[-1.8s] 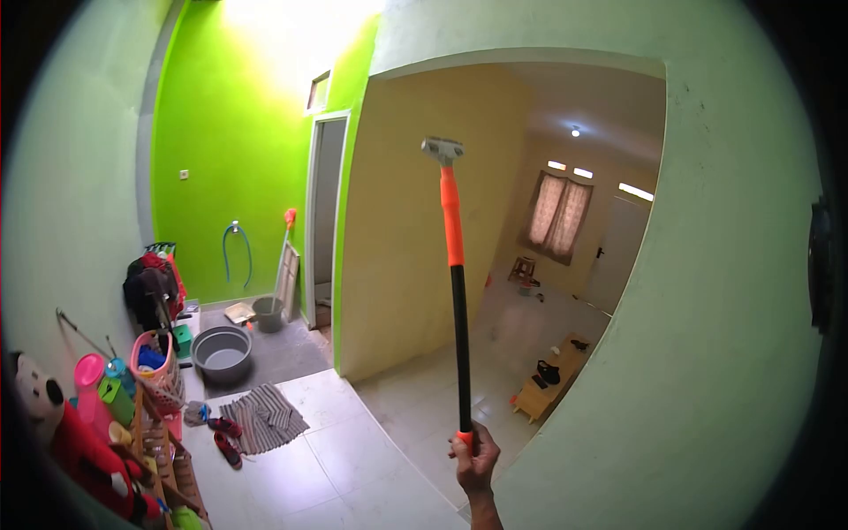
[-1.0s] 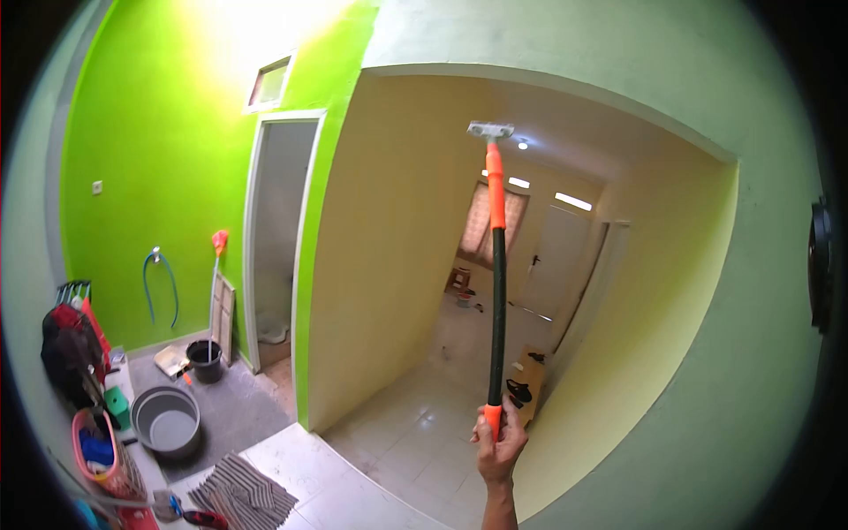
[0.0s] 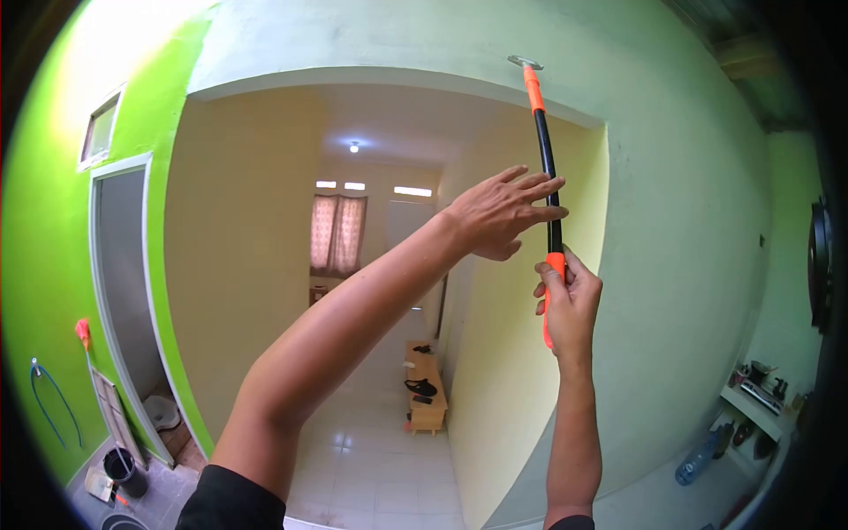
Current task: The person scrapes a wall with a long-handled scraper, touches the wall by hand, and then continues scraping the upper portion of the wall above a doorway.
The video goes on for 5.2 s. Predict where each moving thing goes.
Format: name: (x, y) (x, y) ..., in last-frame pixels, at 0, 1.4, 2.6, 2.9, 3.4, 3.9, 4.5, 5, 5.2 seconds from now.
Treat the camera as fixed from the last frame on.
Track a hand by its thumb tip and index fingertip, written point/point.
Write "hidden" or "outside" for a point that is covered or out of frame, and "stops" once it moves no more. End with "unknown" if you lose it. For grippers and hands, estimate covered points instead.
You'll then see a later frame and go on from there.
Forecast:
orange and black long-handled scraper: (546, 156) (638, 107) (622, 98) (625, 85) (619, 72) (615, 88) (586, 33) (593, 36) (601, 85)
left hand: (519, 236)/(564, 209) (622, 328)/(638, 295) outside (535, 440)/(543, 423) (649, 121)/(653, 92) (640, 131)/(629, 118) (608, 51)/(604, 39) (611, 56)/(609, 46) (612, 122)/(613, 109)
right hand: (546, 266)/(546, 248) (690, 149)/(687, 140) (653, 177)/(648, 172) (660, 139)/(657, 131) (657, 115)/(651, 92) (648, 134)/(643, 129) (614, 48)/(611, 41) (630, 54)/(626, 43) (629, 132)/(627, 118)

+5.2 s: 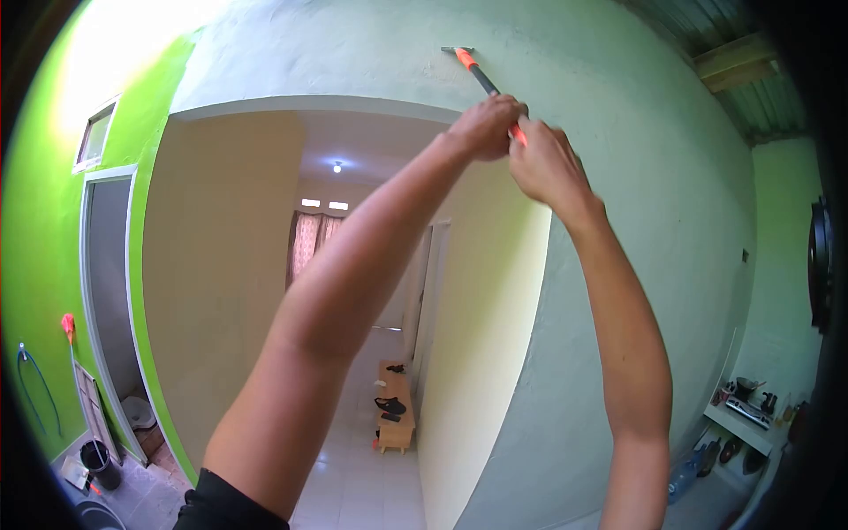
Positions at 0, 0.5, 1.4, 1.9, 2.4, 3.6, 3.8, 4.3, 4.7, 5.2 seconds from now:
orange and black long-handled scraper: (496, 97) (506, 151) (590, 194) (594, 164) (592, 127) (599, 145) (590, 134) (588, 107) (586, 82) (574, 87)
left hand: (517, 134)/(519, 120) (532, 209)/(531, 193) (597, 247)/(593, 242) (610, 210)/(604, 203) (618, 159)/(604, 151) (623, 181)/(610, 175) (616, 168)/(603, 162) (607, 139)/(600, 125) (609, 109)/(595, 95) (607, 107)/(582, 87)
right hand: (517, 140)/(524, 126) (528, 213)/(530, 201) (618, 260)/(603, 241) (632, 216)/(616, 203) (634, 158)/(637, 165) (636, 180)/(633, 195) (634, 171)/(634, 187) (627, 130)/(631, 143) (631, 108)/(637, 110) (617, 102)/(622, 105)

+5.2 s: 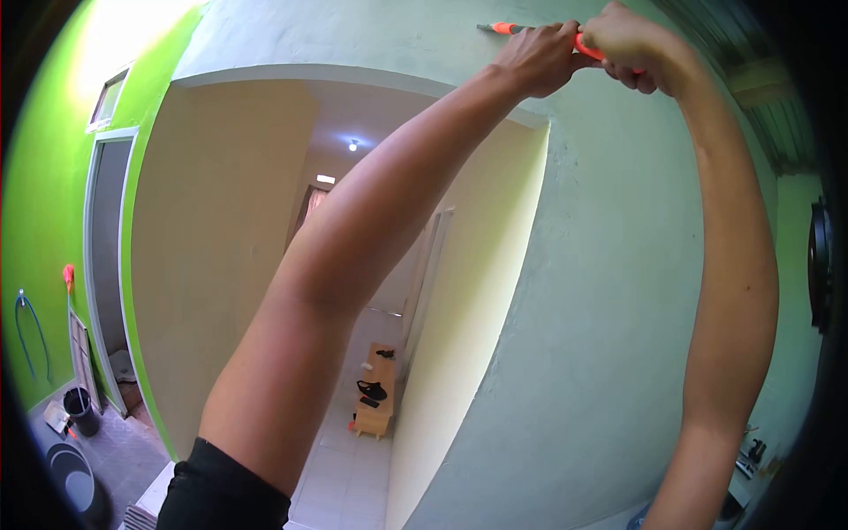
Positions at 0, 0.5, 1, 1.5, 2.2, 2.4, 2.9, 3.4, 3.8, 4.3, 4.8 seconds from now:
orange and black long-handled scraper: (546, 36) (545, 29) (525, 112) (511, 101) (520, 88) (527, 75) (500, 97) (487, 47) (485, 59) (483, 39) (483, 73)
left hand: (594, 64)/(565, 43) (580, 64)/(555, 44) (541, 150)/(532, 148) (536, 142)/(527, 136) (552, 124)/(532, 114) (551, 112)/(541, 110) (529, 132)/(511, 120) (533, 80)/(527, 76) (521, 89)/(499, 81) (519, 69)/(510, 68) (508, 114)/(494, 102)
right hand: (599, 50)/(606, 53) (584, 47)/(591, 52) (571, 191)/(570, 162) (563, 174)/(564, 157) (572, 138)/(570, 137) (579, 126)/(574, 125) (551, 154)/(554, 139) (554, 58)/(570, 85) (529, 85)/(538, 101) (532, 60)/(547, 82) (529, 133)/(531, 123)

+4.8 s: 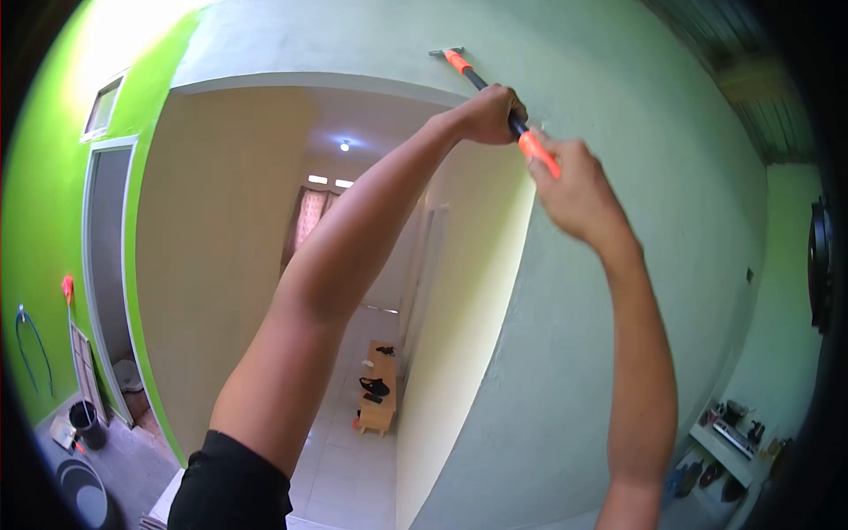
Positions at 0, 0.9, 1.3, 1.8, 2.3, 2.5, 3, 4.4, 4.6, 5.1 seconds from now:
orange and black long-handled scraper: (494, 101) (593, 220) (624, 215) (623, 214) (631, 205) (628, 206) (626, 206) (604, 330) (625, 294) (648, 251)
left hand: (513, 134)/(500, 124) (584, 252)/(585, 248) (617, 244)/(617, 242) (610, 244)/(611, 241) (625, 230)/(625, 227) (619, 231)/(619, 228) (617, 227)/(618, 225) (589, 332)/(590, 330) (605, 288)/(607, 288) (629, 237)/(630, 234)
right hand: (536, 163)/(537, 151) (618, 302)/(611, 280) (659, 286)/(642, 267) (643, 283)/(633, 264) (658, 267)/(647, 250) (655, 271)/(644, 253) (649, 267)/(638, 250) (615, 412)/(607, 397) (641, 371)/(630, 357) (679, 315)/(665, 300)

